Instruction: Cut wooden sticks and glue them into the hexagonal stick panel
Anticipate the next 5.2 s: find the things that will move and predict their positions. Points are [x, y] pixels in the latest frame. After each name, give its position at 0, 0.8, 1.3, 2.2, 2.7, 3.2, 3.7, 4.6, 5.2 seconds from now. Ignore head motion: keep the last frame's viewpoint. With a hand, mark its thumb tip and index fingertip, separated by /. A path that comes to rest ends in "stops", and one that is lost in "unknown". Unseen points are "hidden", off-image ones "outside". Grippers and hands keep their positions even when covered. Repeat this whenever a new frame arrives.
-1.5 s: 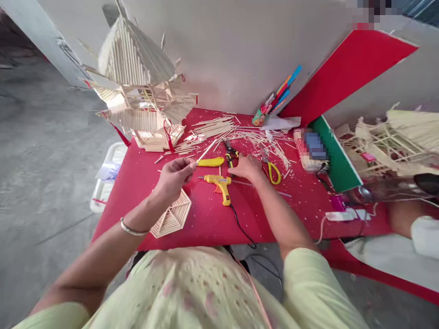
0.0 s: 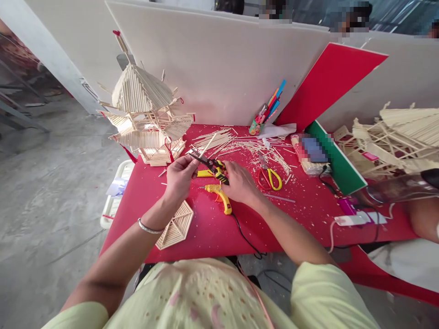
black and yellow cutting pliers: [215, 169] [217, 171] [218, 171] [208, 185] [238, 162] stops
red and yellow scissors: [268, 175] [268, 175] [268, 175] [268, 175] [268, 175] [266, 168] [203, 188] [184, 188] [250, 167]
thin wooden stick: [202, 154] [201, 163] [199, 163] [191, 155] [188, 176] [189, 173] [180, 177] [159, 181] [161, 186]
left hand: [203, 159]/[197, 164] [204, 166]/[198, 172] [201, 166]/[199, 169] [199, 169]/[198, 155] [194, 174]/[193, 169] [195, 172]/[195, 167] [184, 178]/[185, 174] [162, 181]/[165, 180] [163, 180]/[162, 185]
right hand: [223, 181]/[221, 168] [222, 185]/[219, 170] [223, 186]/[215, 165] [222, 204]/[199, 201] [235, 169]/[245, 160] [267, 178]/[276, 165] [197, 194]/[203, 178] [177, 193]/[182, 178] [246, 171]/[249, 165]

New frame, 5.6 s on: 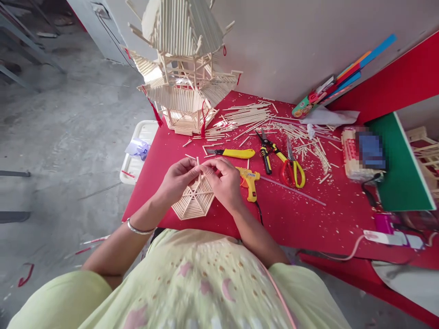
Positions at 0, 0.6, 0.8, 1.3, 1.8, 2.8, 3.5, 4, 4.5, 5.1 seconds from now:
yellow hot glue gun: [249, 179] [249, 179] [249, 179] [249, 179] [249, 179] [249, 179] [249, 179] [249, 179] [247, 177] [240, 169]
thin wooden stick: [199, 168] [185, 163] [199, 164] [194, 172] [197, 172] [197, 172] [197, 172] [197, 173] [194, 173] [188, 160]
left hand: [204, 167]/[197, 170] [186, 159]/[182, 160] [197, 163]/[194, 164] [190, 171]/[190, 174] [187, 170]/[188, 174] [187, 170]/[188, 175] [189, 171]/[191, 174] [188, 172]/[189, 174] [187, 170]/[188, 175] [188, 164]/[185, 166]
right hand: [200, 164]/[200, 168] [301, 154]/[293, 167] [225, 173]/[226, 162] [199, 170]/[196, 173] [207, 178]/[204, 174] [208, 178]/[204, 170] [208, 178]/[203, 172] [207, 180]/[202, 170] [250, 191]/[255, 181] [234, 179]/[239, 178]

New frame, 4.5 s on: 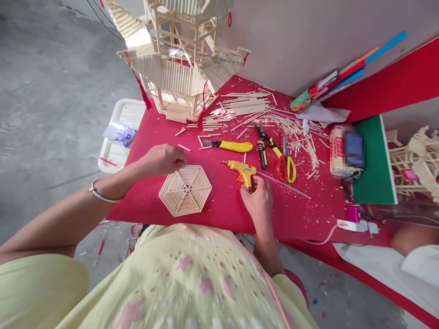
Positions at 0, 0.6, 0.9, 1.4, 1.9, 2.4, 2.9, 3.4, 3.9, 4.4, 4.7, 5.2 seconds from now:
yellow hot glue gun: [244, 172] [239, 164] [236, 165] [207, 163] [205, 163] [204, 164] [214, 164] [226, 165] [228, 166] [229, 165] [229, 168] [244, 175]
thin wooden stick: [189, 165] [184, 152] [184, 153] [175, 149] [176, 152] [178, 153] [182, 156] [189, 158] [192, 161] [192, 165] stops
left hand: [182, 163]/[183, 167] [184, 157]/[180, 158] [184, 158]/[180, 159] [178, 154]/[174, 155] [175, 156]/[175, 158] [177, 157]/[176, 159] [179, 159]/[180, 161] [183, 160]/[184, 163] [184, 163]/[186, 166] stops
right hand: [246, 186]/[252, 176] [232, 175]/[237, 172] [229, 178]/[234, 175] [207, 171]/[213, 167] [206, 170]/[210, 166] [208, 170]/[210, 168] [217, 172]/[219, 171] [229, 174]/[231, 174] [231, 174]/[233, 174] [228, 174]/[234, 176] [224, 177]/[233, 178] [241, 183]/[252, 177]

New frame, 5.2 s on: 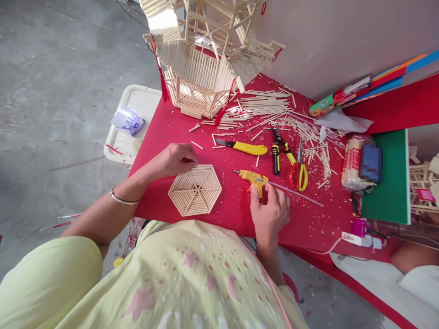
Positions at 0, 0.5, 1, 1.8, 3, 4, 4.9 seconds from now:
left hand: [194, 164]/[196, 168] [198, 163]/[194, 166] [203, 164]/[207, 167] [200, 165]/[204, 169] [203, 164]/[204, 168] [170, 189]/[165, 180] [206, 187]/[213, 179]
right hand: [253, 188]/[265, 182] [217, 179]/[216, 174] [217, 179]/[215, 175] [218, 178]/[215, 176] [218, 178]/[215, 175] [221, 186]/[219, 178] [220, 199]/[216, 192]

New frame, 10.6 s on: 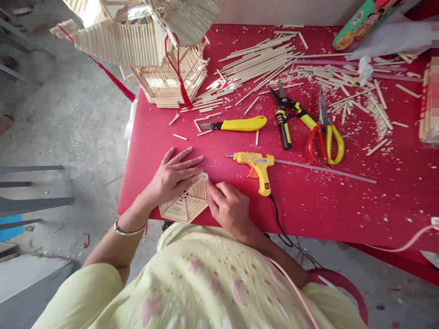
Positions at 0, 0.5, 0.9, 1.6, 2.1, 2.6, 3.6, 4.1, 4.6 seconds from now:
yellow hot glue gun: [257, 165] [257, 165] [257, 165] [257, 165] [257, 165] [257, 165] [257, 165] [257, 164] [281, 160]
left hand: [195, 178]/[206, 170] [195, 178]/[205, 170] [195, 179]/[205, 171] [195, 178]/[205, 171] [195, 179]/[205, 170] [196, 178]/[205, 171] [160, 199]/[159, 190] [166, 208]/[163, 188] [177, 180]/[185, 170]
right hand: [210, 193]/[205, 181] [210, 193]/[205, 181] [210, 194]/[205, 181] [210, 194]/[205, 181] [210, 194]/[205, 181] [210, 193]/[205, 181] [208, 190]/[203, 171] [258, 180]/[268, 174] [279, 178]/[289, 175]

